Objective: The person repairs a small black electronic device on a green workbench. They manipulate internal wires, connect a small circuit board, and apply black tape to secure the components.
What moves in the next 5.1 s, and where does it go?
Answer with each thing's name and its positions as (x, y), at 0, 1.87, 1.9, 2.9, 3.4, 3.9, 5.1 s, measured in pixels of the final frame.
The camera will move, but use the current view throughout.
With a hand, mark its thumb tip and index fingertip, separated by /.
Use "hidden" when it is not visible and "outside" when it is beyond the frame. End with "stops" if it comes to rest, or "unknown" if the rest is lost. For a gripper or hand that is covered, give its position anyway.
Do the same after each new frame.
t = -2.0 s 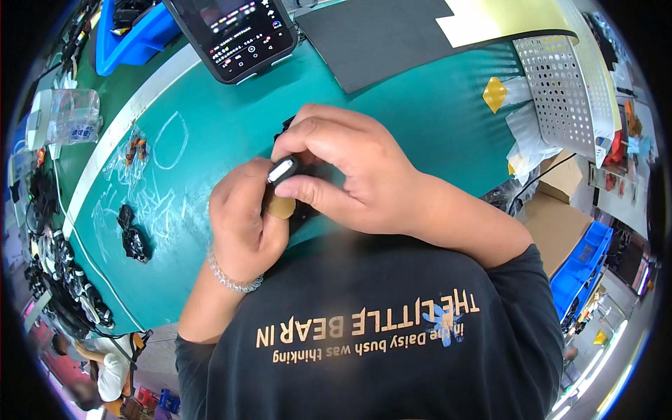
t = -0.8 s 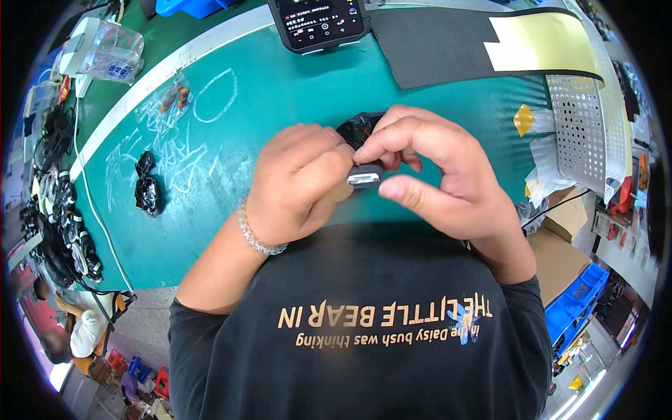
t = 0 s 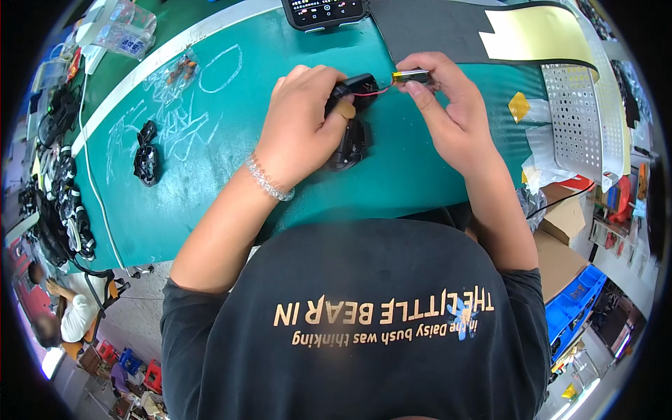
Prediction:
black device with wired battery: (352, 110) (376, 142) (377, 141) (354, 123) (360, 122) (361, 134) (362, 139)
left hand: (348, 103)/(341, 86) (378, 128)/(393, 107) (379, 127)/(393, 108) (361, 102)/(354, 83) (363, 108)/(369, 97) (367, 119)/(378, 111) (366, 123)/(379, 111)
right hand: (406, 86)/(405, 68) (402, 109)/(369, 99) (399, 113)/(366, 104) (344, 77)/(361, 53) (380, 100)/(386, 83) (376, 103)/(376, 88) (382, 106)/(375, 93)

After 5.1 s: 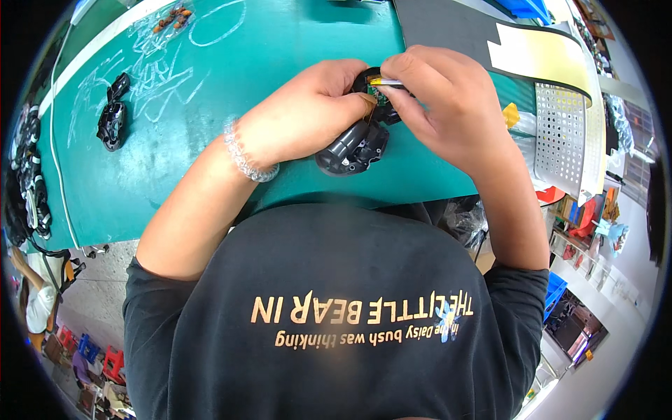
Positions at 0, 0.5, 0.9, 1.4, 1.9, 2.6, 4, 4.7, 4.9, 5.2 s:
black device with wired battery: (363, 120) (375, 114) (370, 120) (371, 121) (370, 125) (357, 135) (377, 117) (339, 129) (562, 111) (591, 161)
left hand: (368, 104)/(381, 94) (376, 103)/(374, 95) (373, 104)/(374, 93) (370, 107)/(374, 93) (367, 114)/(366, 102) (359, 117)/(388, 97) (397, 124)/(396, 86) (379, 118)/(371, 83) (324, 60)/(349, 41) (360, 55)/(365, 60)
right hand: (394, 88)/(393, 73) (404, 96)/(405, 77) (405, 98)/(403, 82) (406, 100)/(407, 86) (404, 102)/(411, 91) (396, 109)/(407, 103) (392, 126)/(410, 95) (385, 123)/(402, 107) (602, 136)/(588, 121) (601, 159)/(598, 158)

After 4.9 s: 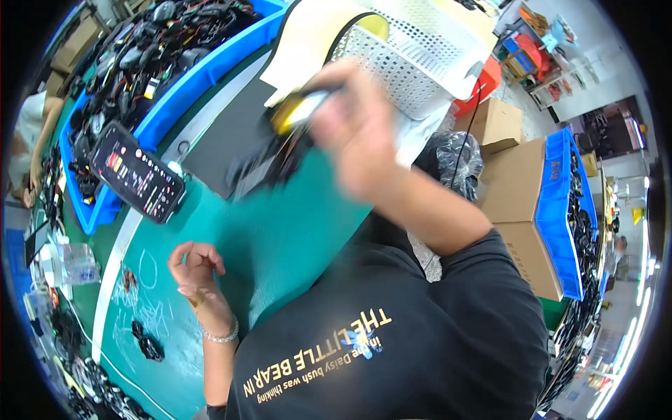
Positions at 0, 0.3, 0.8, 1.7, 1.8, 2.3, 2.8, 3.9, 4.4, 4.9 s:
black device with wired battery: (281, 139) (441, 47) (417, 54) hidden hidden hidden hidden hidden hidden hidden
black device with wired battery: hidden hidden hidden (192, 213) (204, 224) (215, 230) (220, 236) (227, 257) (257, 284) (225, 255)
left hand: (179, 288)/(193, 239) (194, 256)/(213, 232) (213, 247)/(224, 237) (172, 263)/(192, 218) (176, 259)/(199, 224) (206, 247)/(210, 249) (217, 250)/(209, 259) (236, 259)/(212, 236) (264, 277)/(273, 260) (213, 249)/(237, 242)
right hand: (306, 107)/(309, 99) (453, 26)/(454, 27) (224, 20)/outside (185, 186)/(179, 190) (194, 205)/(190, 207) (214, 204)/(214, 197) (214, 210)/(222, 208) (234, 230)/(222, 231) (245, 273)/(252, 269) (258, 237)/(254, 220)

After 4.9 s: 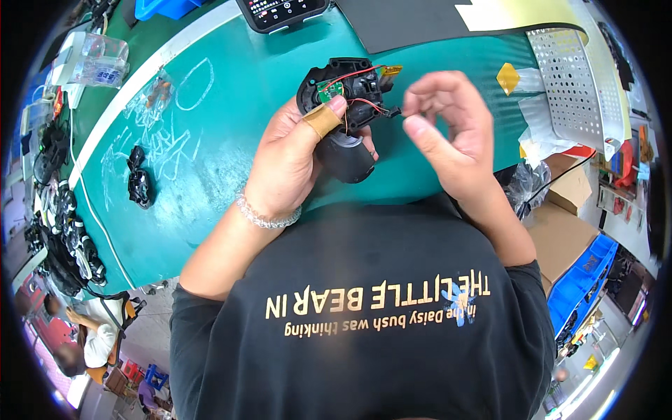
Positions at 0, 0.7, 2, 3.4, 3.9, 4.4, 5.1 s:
black device with wired battery: (341, 110) (334, 108) (324, 102) (308, 98) (306, 103) (339, 123) (338, 123)
left hand: (335, 92)/(364, 105) (335, 98)/(353, 88) (329, 95)/(342, 83) (315, 107)/(311, 79) (315, 110)/(311, 88) (342, 119)/(340, 105) (332, 115)/(349, 97)
right hand: (407, 117)/(413, 95) (388, 96)/(386, 80) (362, 76)/(368, 81) (325, 89)/(345, 77) (324, 91)/(342, 78) (373, 102)/(354, 115) (395, 73)/(370, 62)

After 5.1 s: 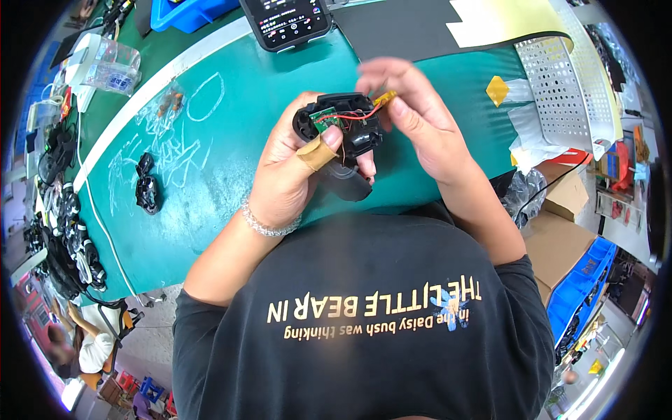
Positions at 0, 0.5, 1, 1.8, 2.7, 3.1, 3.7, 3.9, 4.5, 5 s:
black device with wired battery: (341, 134) (359, 144) (367, 175) (354, 157) (362, 154) (367, 152) (369, 157) (371, 158) (372, 160) (365, 153)
small black foam tape strip: hidden hidden hidden hidden (473, 22) (411, 71) (369, 121) stops
left hand: (336, 126)/(351, 111) (366, 142)/(361, 110) (370, 176)/(383, 151) (359, 137)/(366, 132) (364, 138)/(372, 129) (366, 135)/(374, 131) (369, 148)/(377, 126) (369, 149)/(380, 128) (369, 151)/(379, 129) (364, 154)/(367, 136)
right hand: (391, 89)/(370, 80) (417, 93)/(403, 71) (358, 152)/(354, 139) (450, 26)/(462, 26) (477, 18)/(473, 18) (414, 69)/(424, 52) (366, 129)/(374, 109) (367, 126)/(375, 106) (367, 125)/(377, 104) (357, 133)/(369, 82)

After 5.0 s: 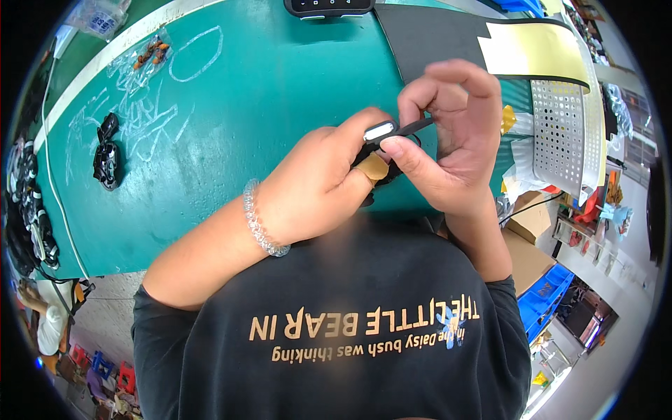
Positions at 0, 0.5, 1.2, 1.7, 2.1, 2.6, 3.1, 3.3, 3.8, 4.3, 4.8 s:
black device with wired battery: (385, 163) (381, 152) (381, 158) (369, 149) (362, 129) (340, 113) (354, 128) (357, 132) (361, 132) (349, 130) (337, 110)
small black foam tape strip: (407, 129) (390, 111) (382, 146) (392, 155) (441, 99) (359, 42) hidden hidden hidden hidden hidden
left hand: (379, 161)/(385, 140) (378, 149)/(385, 131) (358, 157)/(385, 124) (372, 151)/(375, 131) (362, 108)/(364, 99) (338, 83)/(350, 75) (354, 102)/(363, 87) (356, 110)/(365, 96) (357, 111)/(366, 100) (350, 102)/(359, 87) (335, 89)/(344, 54)
right hand: (387, 140)/(420, 88) (373, 129)/(405, 113) (366, 156)/(378, 120) (380, 152)/(393, 135) (427, 106)/(443, 65) outside (371, 67)/(361, 62) (386, 89)/(376, 79) (416, 75)/(403, 43) (382, 98)/(362, 77) (329, 59)/(356, 54)

